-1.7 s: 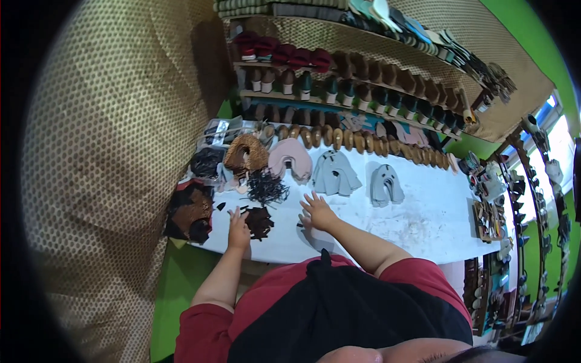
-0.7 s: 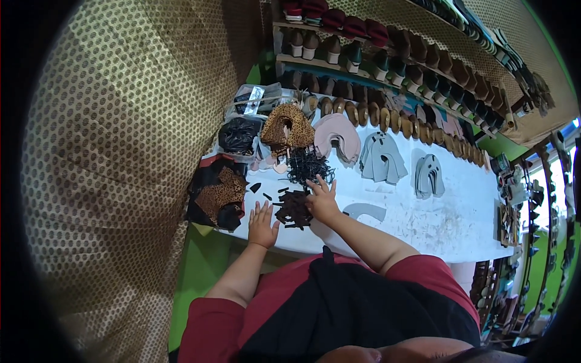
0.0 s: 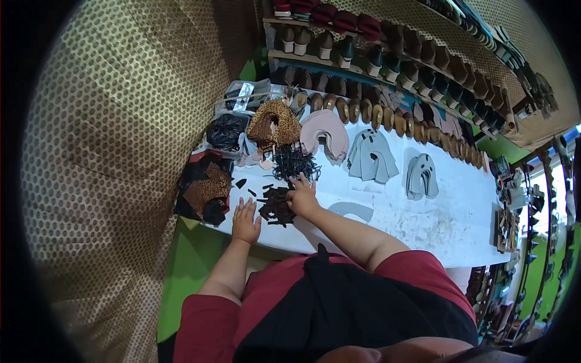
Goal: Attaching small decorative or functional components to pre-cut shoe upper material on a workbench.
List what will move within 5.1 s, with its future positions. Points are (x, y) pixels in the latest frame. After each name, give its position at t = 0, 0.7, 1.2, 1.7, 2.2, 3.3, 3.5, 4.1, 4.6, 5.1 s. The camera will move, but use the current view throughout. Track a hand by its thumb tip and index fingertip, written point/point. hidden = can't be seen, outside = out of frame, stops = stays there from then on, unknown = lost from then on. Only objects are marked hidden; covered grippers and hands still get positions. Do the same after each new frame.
grey U-shaped shoe upper: (340, 211) (340, 211) (340, 211) (340, 211) (343, 219) (343, 222) (341, 222) (348, 220) (348, 222) (339, 220)
small dark brown strip: (289, 199) (340, 208) (341, 209) (347, 209) (347, 208) (345, 209) stops
left hand: (259, 217)/(255, 203) (250, 218)/(249, 202) (262, 217)/(257, 200) (329, 219)/(324, 207) (335, 218)/(328, 209) (337, 216)/(332, 215) (334, 215)/(329, 215) (338, 217)/(335, 215) (337, 215)/(335, 213) (326, 212)/(326, 214)
right hand: (289, 204)/(289, 201) (343, 208)/(340, 207) (344, 213)/(342, 204) (347, 229)/(342, 212) (345, 226)/(341, 212) (344, 227)/(339, 214) (344, 227)/(338, 214) (347, 227)/(343, 213) (352, 226)/(342, 213) (349, 223)/(349, 205)

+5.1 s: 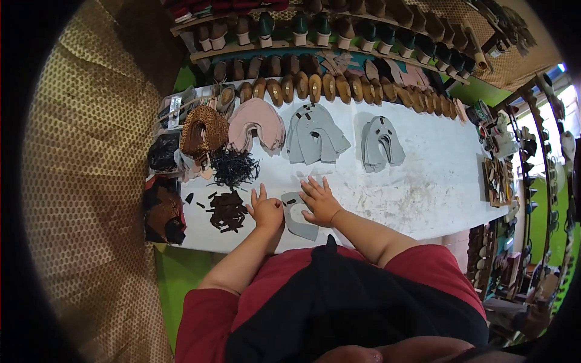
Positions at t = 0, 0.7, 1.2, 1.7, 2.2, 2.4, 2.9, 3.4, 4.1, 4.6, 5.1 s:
small dark brown strip: hidden hidden hidden hidden hidden hidden (221, 208) (210, 204) (271, 226) (290, 216) (290, 214)
left hand: (281, 205)/(281, 207) (279, 208)/(275, 195) (295, 221)/(290, 196) (218, 212)/(215, 206) (226, 210)/(223, 205) (225, 210)/(223, 208) (222, 209)/(221, 208) (208, 202)/(209, 201) (267, 223)/(272, 225) (279, 242)/(280, 220) (277, 241)/(279, 218)
right hand: (305, 213)/(302, 194) (306, 211)/(302, 191) (305, 208)/(305, 186) (308, 205)/(309, 185) (309, 203)/(311, 182) (309, 202)/(311, 183) (309, 202)/(311, 183) (308, 201)/(310, 184) (269, 225)/(268, 221) (289, 212)/(290, 210) (291, 211)/(292, 207)

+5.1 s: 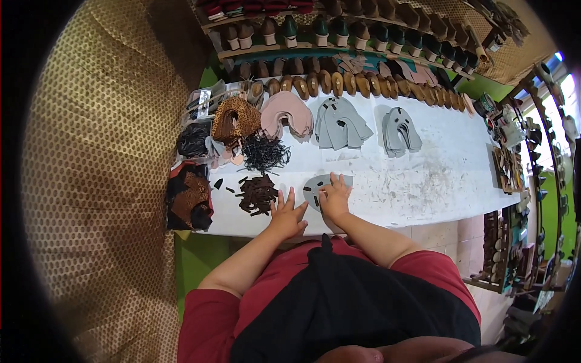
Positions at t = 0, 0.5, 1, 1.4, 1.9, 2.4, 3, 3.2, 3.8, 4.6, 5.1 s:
grey U-shaped shoe upper: (313, 191) (310, 191) (319, 190) (321, 190) (322, 190) (321, 190) (321, 191) (326, 188) (317, 191) (319, 199) (317, 196)
left hand: (305, 226)/(306, 204) (308, 204)/(302, 185) (311, 204)/(308, 200) (305, 200)/(309, 198) (309, 199)/(312, 197) (309, 198)/(311, 198) (310, 190)/(310, 191) (317, 192)/(314, 190) (308, 190)/(304, 170) (314, 205)/(305, 198) (314, 204)/(306, 187)
right hand: (318, 197)/(318, 193) (322, 214)/(316, 201) stops

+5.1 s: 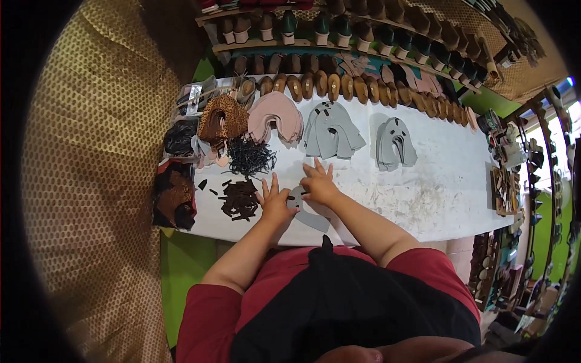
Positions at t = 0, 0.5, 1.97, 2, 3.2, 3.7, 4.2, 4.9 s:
grey U-shaped shoe upper: (300, 205) (306, 199) (300, 193) (300, 192) (298, 198) (298, 198) (298, 198) (302, 193)
left hand: (298, 212)/(291, 193) (306, 219)/(305, 191) (242, 231)/(221, 204) (242, 231)/(221, 204) unknown
right hand: (305, 203)/(305, 190) (328, 200)/(329, 177) (303, 220)/(299, 200) (304, 220)/(299, 202) (299, 225)/(293, 193) (293, 226)/(297, 198) (293, 226)/(297, 199) (288, 217)/(287, 190)

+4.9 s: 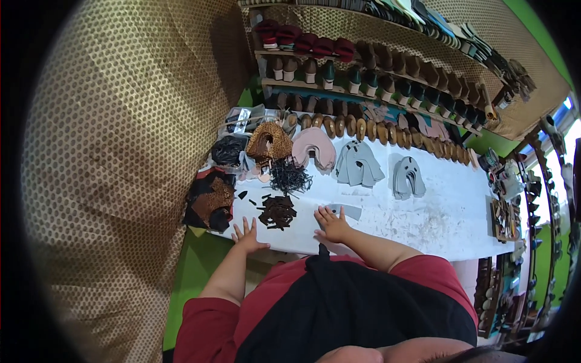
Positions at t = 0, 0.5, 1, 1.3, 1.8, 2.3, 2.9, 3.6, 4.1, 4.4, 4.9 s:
grey U-shaped shoe upper: (330, 213) (340, 222) (399, 193) (418, 200) (407, 170) stops
grey U-shaped shoe upper: hidden hidden (359, 154) (359, 154) (359, 154) (359, 154) (358, 152) (396, 177) (338, 221) (339, 211) (339, 211)
left hand: (270, 248)/(253, 217) (270, 241)/(251, 214) (304, 220)/(295, 191) (335, 221)/(315, 194) (336, 232)/(316, 199) (336, 233)/(316, 201) unknown
right hand: (316, 233)/(317, 210) (339, 213)/(337, 210) (406, 196)/(407, 190) (425, 202)/(423, 197) (407, 167)/(406, 163) (365, 161)/(363, 149) (358, 160)/(355, 156) (393, 188)/(392, 186) (327, 203)/(318, 189) (325, 216)/(326, 196) (314, 215)/(317, 199)

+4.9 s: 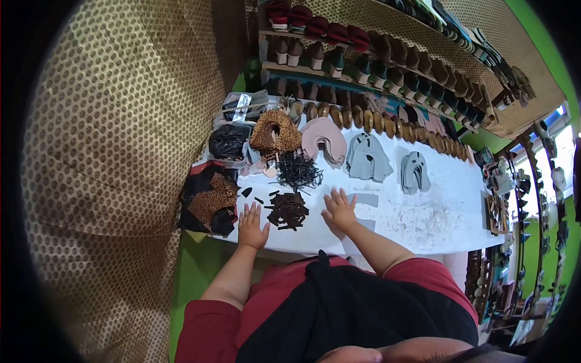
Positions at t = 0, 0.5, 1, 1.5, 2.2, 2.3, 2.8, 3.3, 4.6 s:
small dark brown strip: hidden (300, 201) (337, 196) (348, 205) stops
left hand: (268, 225)/(259, 206) (268, 225)/(262, 209) (264, 224)/(258, 209) (323, 229)/(319, 209) (342, 224)/(341, 207) (341, 223)/(338, 206) (339, 212)/(332, 210) (340, 209)/(338, 207) (336, 207)/(334, 208)
right hand: (322, 212)/(324, 195) (304, 206)/(303, 204) (341, 199)/(340, 196) (354, 204)/(352, 203) (354, 209)/(349, 206) (356, 212)/(348, 207) (355, 212)/(346, 206) (356, 213)/(348, 208) (356, 209)/(350, 199)

